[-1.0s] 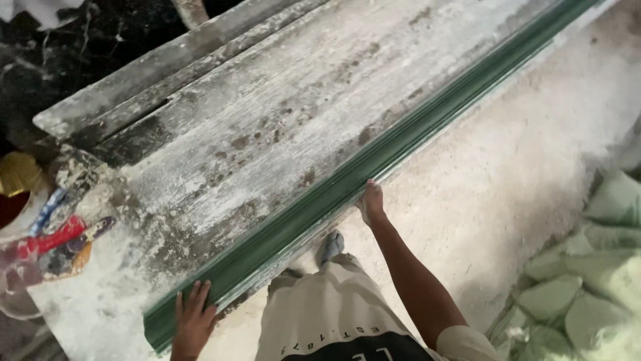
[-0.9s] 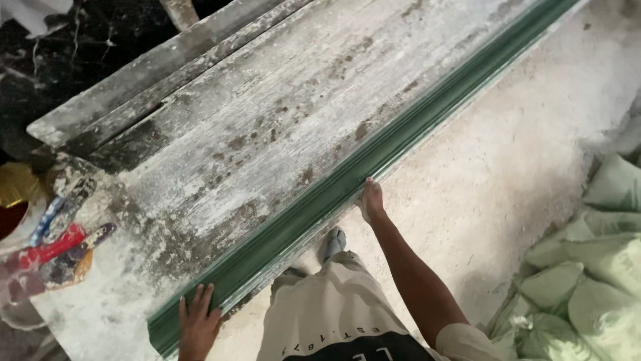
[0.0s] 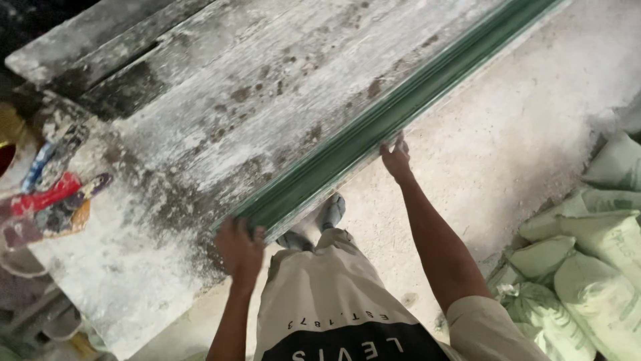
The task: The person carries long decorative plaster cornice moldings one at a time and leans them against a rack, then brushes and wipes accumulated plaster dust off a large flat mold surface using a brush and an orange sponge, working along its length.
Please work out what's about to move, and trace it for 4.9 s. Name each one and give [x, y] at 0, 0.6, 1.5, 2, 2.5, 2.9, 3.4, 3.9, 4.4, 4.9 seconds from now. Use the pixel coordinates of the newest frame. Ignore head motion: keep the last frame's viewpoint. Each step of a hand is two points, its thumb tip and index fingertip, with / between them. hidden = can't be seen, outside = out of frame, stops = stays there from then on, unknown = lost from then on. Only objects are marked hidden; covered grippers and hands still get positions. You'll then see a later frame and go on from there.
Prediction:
dark green cornice mold: [401, 108] [399, 104] [427, 85] stops
olive green cornice mold: [150, 30] [150, 30] [150, 30] [150, 30] outside [369, 14] [365, 58] [375, 45] [370, 49] [348, 52]
left hand: [262, 226]/[242, 217] [232, 222]/[215, 233] [199, 107]/[172, 94] [196, 55]/[166, 12] [201, 63]/[198, 61] [268, 147]/[269, 147] [242, 208]/[242, 196] [258, 175]/[257, 174] [276, 168]/[265, 159] [173, 179]/[159, 192]
right hand: [376, 135]/[404, 117] [374, 131]/[399, 116] [347, 78]/[342, 67] [340, 36]/[335, 33] outside/[341, 5] [393, 7]/[389, 11] [380, 66]/[376, 69] [393, 54]/[390, 59] [393, 67]/[400, 70] [371, 68]/[389, 51]

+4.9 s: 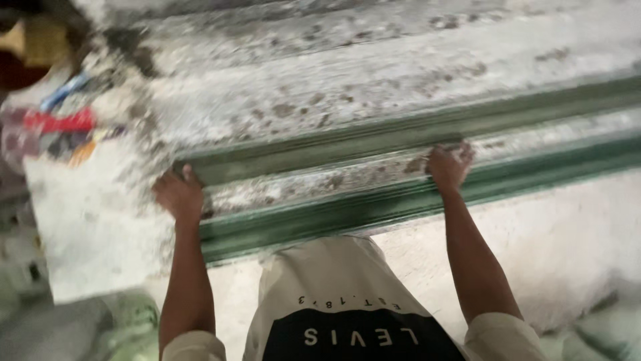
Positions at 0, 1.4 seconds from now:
olive green cornice mold: [411, 133] [298, 144]
left hand: [187, 159]/[170, 162] [39, 88]/[25, 72]
right hand: [429, 140]/[456, 133] [131, 163]/[137, 151]

